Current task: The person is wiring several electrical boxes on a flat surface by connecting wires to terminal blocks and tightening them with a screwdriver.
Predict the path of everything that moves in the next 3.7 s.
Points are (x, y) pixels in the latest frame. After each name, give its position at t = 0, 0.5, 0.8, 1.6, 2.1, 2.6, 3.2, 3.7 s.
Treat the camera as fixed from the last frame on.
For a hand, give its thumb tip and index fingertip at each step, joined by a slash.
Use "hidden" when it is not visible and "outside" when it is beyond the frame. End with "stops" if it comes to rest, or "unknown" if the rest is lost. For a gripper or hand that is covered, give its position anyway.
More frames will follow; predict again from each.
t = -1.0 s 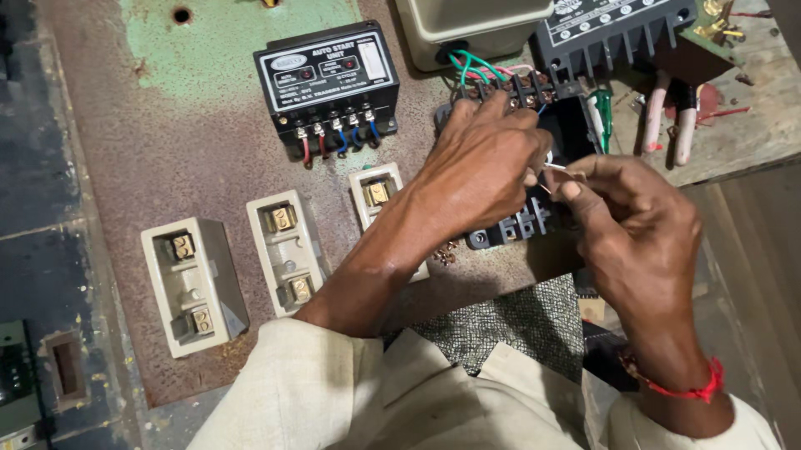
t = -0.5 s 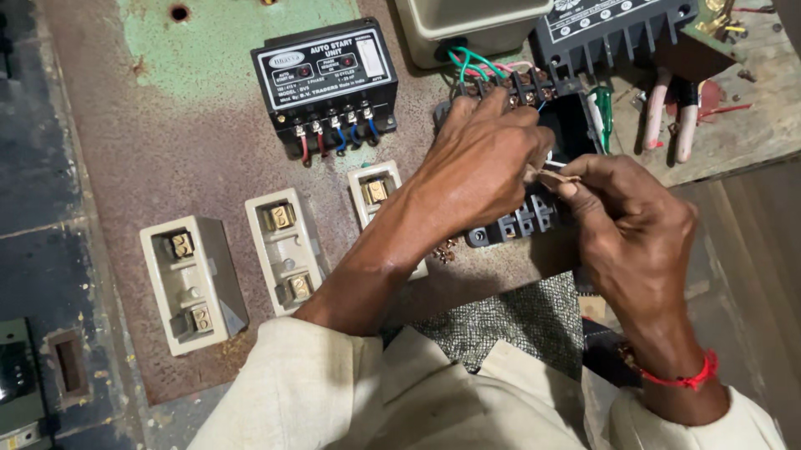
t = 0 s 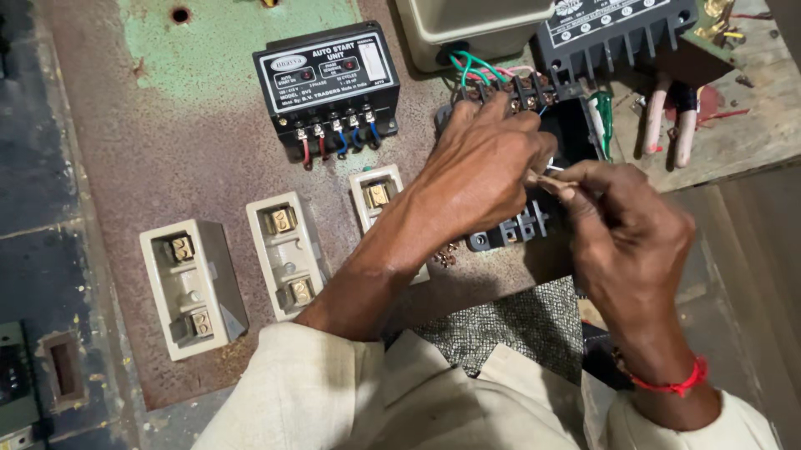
small folded piece of sandpaper: (554, 184) (553, 183) (550, 192) (546, 193) (619, 193) (618, 206) (598, 215) (586, 196)
left hand: (506, 170)/(530, 174) (510, 174)/(530, 172) (512, 167)/(534, 168) (510, 171)/(536, 170) (500, 176)/(522, 179) (482, 169)/(496, 166) (464, 195)/(523, 191) (490, 185)/(496, 195)
right hand: (569, 179)/(567, 164) (569, 189)/(570, 176) (570, 190)/(569, 174) (583, 210)/(571, 194) (620, 188)/(622, 180) (628, 218)/(628, 204) (605, 223)/(609, 208) (592, 208)/(598, 186)

